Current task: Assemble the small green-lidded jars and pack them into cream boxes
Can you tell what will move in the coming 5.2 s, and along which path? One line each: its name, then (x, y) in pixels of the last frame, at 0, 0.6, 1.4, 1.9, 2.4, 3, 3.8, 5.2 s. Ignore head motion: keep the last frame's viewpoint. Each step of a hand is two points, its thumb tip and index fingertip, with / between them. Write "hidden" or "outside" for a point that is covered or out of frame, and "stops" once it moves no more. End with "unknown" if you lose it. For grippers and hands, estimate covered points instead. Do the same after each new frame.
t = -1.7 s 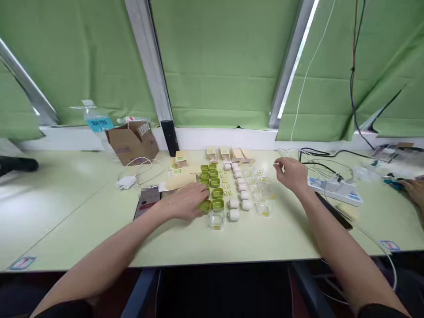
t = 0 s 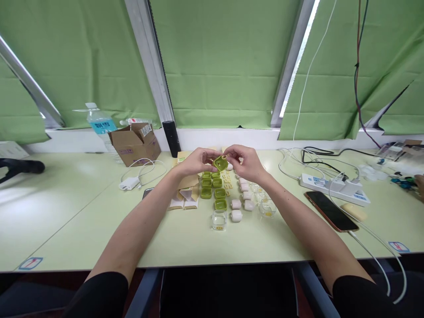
green jar lid: (221, 163) (223, 182) (223, 184) (223, 187) (224, 180) stops
left hand: (219, 173)/(226, 159) (224, 188)/(232, 174) (225, 191)/(229, 179) (226, 195)/(231, 185) (225, 187)/(223, 175) (222, 180)/(218, 184) (219, 185)/(227, 176) (218, 185)/(224, 176)
right hand: (228, 158)/(224, 159) (230, 180)/(226, 182) (232, 181)/(226, 186) (230, 183)/(227, 191) (225, 191)/(223, 174) (226, 188)/(223, 177) (224, 188)/(221, 187) (225, 189)/(219, 186)

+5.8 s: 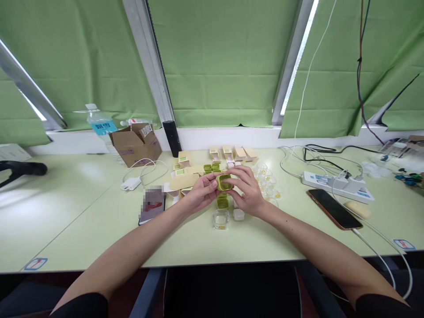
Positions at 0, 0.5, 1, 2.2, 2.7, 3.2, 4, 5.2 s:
green jar lid: (224, 183) (220, 175) (217, 172) (217, 174) (215, 174) (211, 170) (216, 176) (215, 178)
white cylindrical insert: (238, 215) (238, 215) (236, 216) (225, 174) (222, 175) (217, 171) (220, 180) (217, 180)
left hand: (220, 184)/(226, 175) (217, 178)/(222, 168) (215, 175)/(218, 165) (219, 173)/(219, 168) (222, 182)/(218, 164) (219, 178)/(215, 162) (224, 181)/(226, 171) (222, 183)/(226, 172)
right hand: (227, 187)/(221, 185) (236, 180)/(233, 173) (236, 222)/(237, 211) (220, 175)/(225, 173) (217, 173)/(220, 175) (216, 179)/(218, 172) (225, 184)/(217, 179) (223, 184)/(214, 177)

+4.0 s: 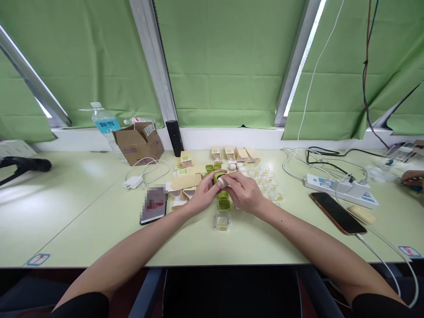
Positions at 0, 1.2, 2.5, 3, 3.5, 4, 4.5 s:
green jar lid: (218, 177) (217, 179) (216, 181) (218, 174) (211, 170) (212, 172) (214, 170)
white cylindrical insert: (222, 181) (219, 180) (219, 183) (222, 179) (218, 169) (219, 172) (220, 171)
clear plastic jar: (223, 221) (223, 221) (223, 221) (223, 221) (223, 222) (221, 217) (233, 174)
left hand: (226, 182)/(229, 172) (224, 184)/(228, 173) (223, 190)/(229, 178) (219, 180)/(224, 171) (221, 179)/(212, 164) (221, 180)/(214, 166) (219, 180)/(217, 163)
right hand: (227, 185)/(219, 180) (225, 185)/(216, 178) (225, 188)/(215, 179) (224, 184)/(221, 168) (226, 228)/(226, 220) (228, 222)/(227, 225) (234, 183)/(235, 166)

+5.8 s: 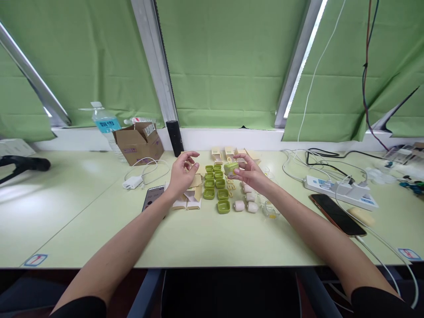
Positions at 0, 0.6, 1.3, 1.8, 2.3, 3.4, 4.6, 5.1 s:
green jar lid: (231, 166) (229, 210) (228, 219) stops
small cream ring handle: hidden (230, 204) (228, 216) stops
clear plastic jar: (231, 173) (227, 218) (227, 228) stops
cream cardboard box: (197, 180) (191, 179) (187, 172) (224, 145) (232, 158) (227, 170) stops
left hand: (198, 163)/(198, 157) (194, 176)/(195, 167) (185, 176)/(186, 164) (220, 157)/(215, 139) (226, 168)/(227, 154) (226, 186)/(226, 166) (224, 183)/(221, 173) (225, 183)/(223, 173)
right hand: (234, 171)/(235, 159) (232, 219)/(223, 203) (234, 203)/(230, 184) (232, 153)/(239, 149) (230, 157)/(238, 154) (232, 180)/(230, 173) (228, 189)/(228, 177) (227, 189)/(229, 176)

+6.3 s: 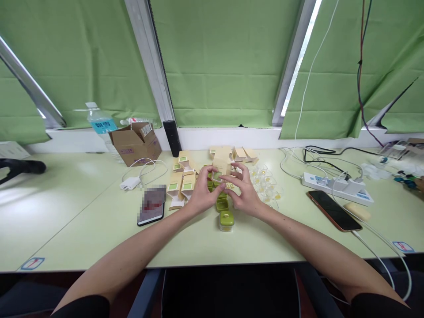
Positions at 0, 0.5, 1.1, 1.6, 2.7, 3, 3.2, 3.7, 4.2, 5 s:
green jar lid: (227, 217) (227, 218) (228, 197) (227, 160) (239, 199) (235, 206) (232, 207) (226, 212) (228, 214) hidden
small cream ring handle: (227, 215) (229, 205) (232, 192) (233, 157) (245, 196) (240, 204) (235, 206) (231, 210) (228, 214) hidden
white cylindrical insert: hidden hidden hidden (221, 163) (231, 200) hidden hidden hidden hidden hidden
clear plastic jar: (226, 226) (226, 227) (222, 204) (220, 164) (230, 201) (225, 207) (224, 208) hidden hidden hidden
cream cardboard box: (221, 165) (214, 164) (218, 177) (223, 183) (226, 222) stops
left hand: (223, 183)/(217, 173) (216, 177)/(205, 155) (216, 187)/(220, 169) (217, 187)/(223, 169) (219, 219)/(226, 207) (220, 218)/(219, 214) (220, 218)/(217, 213) (222, 220)/(221, 205) (220, 216)/(221, 205) (219, 212)/(221, 210)
right hand: (225, 189)/(218, 179) (220, 207)/(222, 193) (226, 206)/(222, 193) (225, 168)/(222, 155) (238, 210)/(232, 191) (235, 216)/(231, 199) (234, 216)/(230, 205) (232, 208)/(231, 212) (243, 201)/(239, 198) (234, 218)/(231, 212)

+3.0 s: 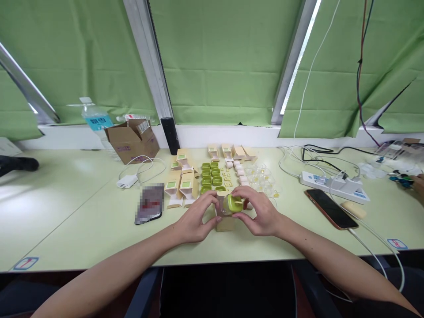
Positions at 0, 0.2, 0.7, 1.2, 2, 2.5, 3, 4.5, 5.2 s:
green jar lid: (234, 204) (231, 206) (225, 210) (227, 213) hidden hidden hidden hidden hidden
small cream ring handle: (239, 202) (234, 205) (230, 209) (227, 212) hidden hidden hidden hidden hidden
cream cardboard box: (226, 220) (226, 220) (227, 220) (227, 219) (226, 219) (225, 217) (224, 218) (218, 183) (199, 153)
left hand: (219, 217)/(218, 212) (219, 217)/(216, 211) (221, 218)/(220, 203) (219, 215)/(220, 203) (218, 210)/(220, 209) (216, 216)/(220, 220) (212, 218)/(222, 213) (219, 185)/(220, 167) (202, 156)/(201, 146)
right hand: (234, 214)/(231, 197) (233, 214)/(229, 203) (231, 206)/(230, 211) (242, 200)/(238, 196) (233, 216)/(230, 210) (234, 216)/(233, 221) (236, 218)/(232, 221) (256, 194)/(250, 191) (251, 198)/(241, 189)

